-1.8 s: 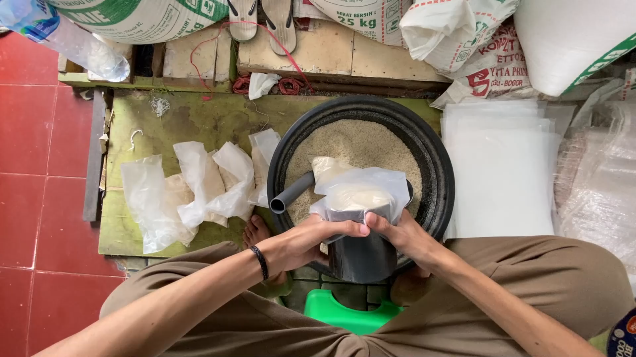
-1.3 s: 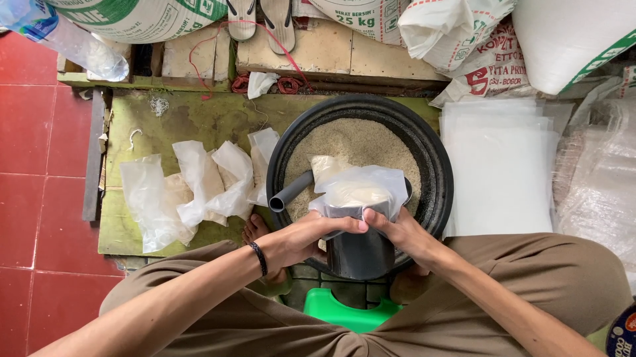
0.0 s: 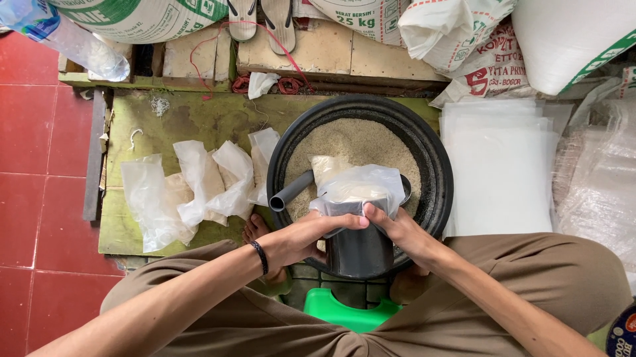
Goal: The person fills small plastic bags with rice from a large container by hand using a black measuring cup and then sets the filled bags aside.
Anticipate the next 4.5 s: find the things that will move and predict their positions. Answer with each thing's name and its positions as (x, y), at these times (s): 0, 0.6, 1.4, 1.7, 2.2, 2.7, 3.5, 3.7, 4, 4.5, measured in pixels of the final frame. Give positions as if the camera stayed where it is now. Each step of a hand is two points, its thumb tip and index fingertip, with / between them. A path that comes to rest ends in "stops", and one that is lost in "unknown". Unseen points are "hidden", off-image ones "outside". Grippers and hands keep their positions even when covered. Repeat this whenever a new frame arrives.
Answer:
black measuring cup: (360, 241) (359, 240) (359, 239) (359, 238) (359, 237) (359, 236) (359, 234) (359, 233) (358, 231) (359, 228)
left hand: (379, 216)/(355, 214) (379, 215)/(354, 212) (379, 212)/(354, 212) (382, 210)/(355, 211) (380, 210)/(351, 211) (380, 209)/(354, 210) (380, 203)/(353, 210) (379, 202)/(354, 211) (377, 195)/(355, 211) (373, 181)/(350, 206)
right hand: (353, 197)/(351, 219) (356, 194)/(353, 218) (357, 191)/(355, 220) (359, 191)/(353, 218) (359, 187)/(354, 217) (359, 188)/(352, 217) (363, 185)/(354, 216) (364, 184)/(354, 216) (365, 180)/(345, 211) (366, 178)/(344, 201)

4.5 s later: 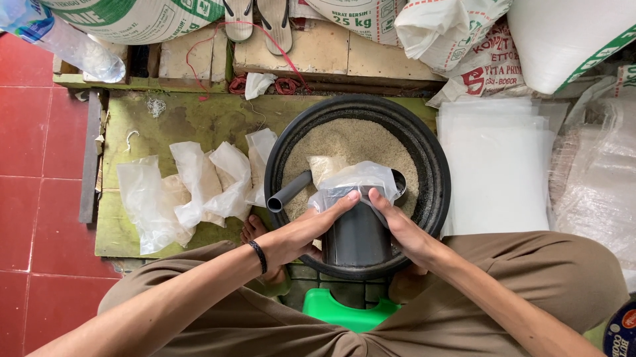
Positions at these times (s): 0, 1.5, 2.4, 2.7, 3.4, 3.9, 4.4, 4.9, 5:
black measuring cup: (356, 228) (356, 223) (358, 220) stops
left hand: (369, 181)/(347, 206) (364, 178)/(347, 204) (364, 177)/(345, 207) (363, 178)/(345, 211) (363, 174)/(346, 209) (363, 172)/(349, 207) (365, 168)/(350, 206) (362, 170)/(349, 207) (360, 170)/(347, 206)
right hand: (363, 178)/(341, 201) (360, 177)/(343, 188) (363, 184)/(340, 204) (362, 185)/(342, 204) (360, 188)/(344, 199) (360, 187)/(349, 193) (360, 188)/(358, 191) stops

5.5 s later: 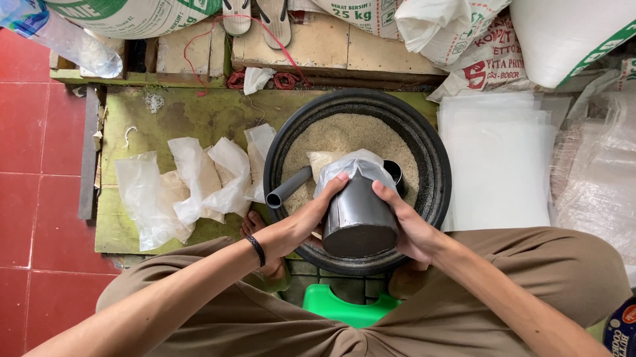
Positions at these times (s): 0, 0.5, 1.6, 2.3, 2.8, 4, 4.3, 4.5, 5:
black measuring cup: (359, 212) (362, 207) (383, 183) (396, 179) (396, 189) (371, 171) (386, 154) (392, 150) (425, 129)
translucent plastic bag with rice: (350, 162) (348, 162) (333, 165) (333, 165) (328, 164) (332, 143) (334, 168) (338, 171) (349, 175)
left hand: (356, 165)/(342, 205) (346, 167)/(334, 205) (329, 165)/(321, 203) (320, 155)/(314, 188) (319, 153)/(317, 186) (326, 149)/(325, 186) (329, 154)/(324, 187) stops
right hand: (369, 176)/(353, 194) (378, 167)/(356, 192) (417, 147)/(376, 187) (433, 154)/(387, 187) (442, 163)/(396, 187) (372, 187)/(405, 176) (370, 192)/(427, 151) (372, 192)/(432, 146) (458, 144)/(431, 127)

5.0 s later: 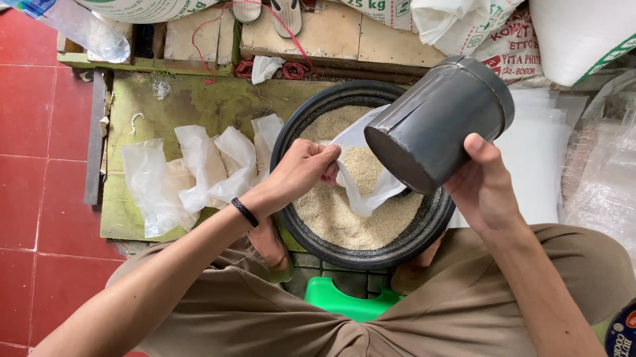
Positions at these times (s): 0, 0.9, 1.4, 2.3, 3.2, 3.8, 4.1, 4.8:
black measuring cup: (440, 123) (389, 154) (386, 182) (389, 171) (498, 116) (497, 83) (474, 112) (452, 179)
translucent plastic bag with rice: (360, 169) (342, 172) (337, 140) (346, 140) (377, 171) (381, 171) (381, 168) (365, 168)
left hand: (341, 149)/(332, 175) (340, 144)/(329, 176) (342, 151)/(331, 175) (344, 151)/(332, 176) (344, 161)/(331, 186) (350, 170)/(317, 187) (347, 168)/(316, 186) (305, 144)/(284, 161)
right hand: (475, 139)/(446, 121) (379, 191)/(423, 149) (437, 171)/(393, 175) (435, 143)/(384, 165) (536, 170)/(522, 117) (478, 106)/(494, 106) (452, 138)/(465, 135) (465, 212)/(471, 203)

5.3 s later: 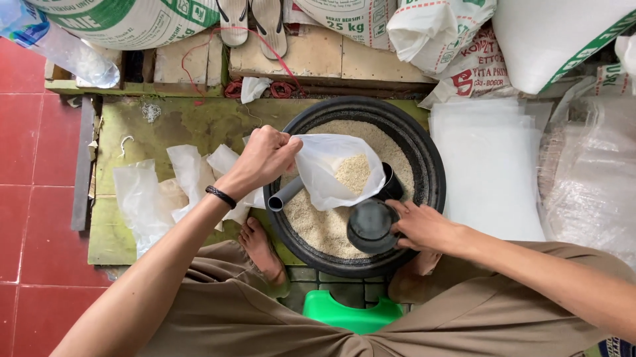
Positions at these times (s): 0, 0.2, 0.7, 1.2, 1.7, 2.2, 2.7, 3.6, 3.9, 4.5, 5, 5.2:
black measuring cup: (374, 226) (378, 229) (377, 224) (377, 227) (385, 219) (390, 214) stops
translucent plastic bag with rice: (340, 172) (342, 172) (340, 171) (344, 175) (342, 174) (344, 176) (354, 172) (356, 145) (356, 155) (350, 144) (351, 152) (353, 155)
left hand: (297, 145)/(292, 171) (300, 148)/(295, 175) (311, 161)/(293, 181) (308, 165)/(292, 185) (312, 155)/(291, 179) (318, 159)/(294, 179) (310, 152)/(291, 173) (306, 133)/(302, 176) (313, 135)/(309, 174) (281, 112)/(288, 140) (311, 147)/(290, 147) (292, 137)/(298, 125)
right hand: (397, 244)/(396, 232) (395, 239)/(402, 235) (397, 213)/(393, 197) (393, 211)/(395, 211) (380, 212)/(380, 189) (372, 206)/(386, 198) (388, 165)/(398, 176) (417, 111)/(426, 130) (399, 147)/(421, 171) (405, 122)/(409, 145) (407, 142)/(415, 162) (415, 137)/(425, 158)

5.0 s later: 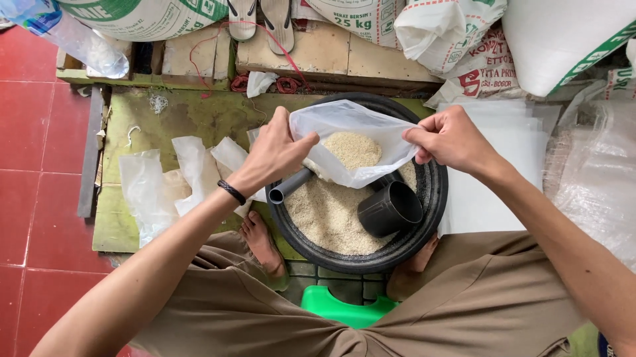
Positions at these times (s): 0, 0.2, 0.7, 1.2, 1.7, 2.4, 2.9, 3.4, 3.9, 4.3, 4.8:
translucent plastic bag with rice: (352, 145) (354, 148) (356, 127) (355, 130) (357, 137) (357, 123) (358, 127) (356, 126) (359, 128) (356, 129) (362, 121)
left hand: (312, 139)/(292, 138) (294, 128)/(300, 116) (274, 85)/(296, 94) (280, 105)/(296, 99) (304, 126)/(295, 134) (288, 94)/(284, 98) (309, 103)/(288, 111) (300, 104)/(279, 115) (298, 111)/(288, 117) (300, 112)/(290, 117) (306, 126)/(292, 90)
right hand: (409, 136)/(416, 157) (417, 132)/(426, 154) (451, 100)/(446, 121) (447, 117)/(453, 136) (440, 131)/(416, 141) (441, 116)/(447, 115) (435, 116)/(446, 118) (449, 132)/(443, 88) (403, 150)/(423, 151) (409, 135)/(411, 127) (401, 129)/(404, 132)

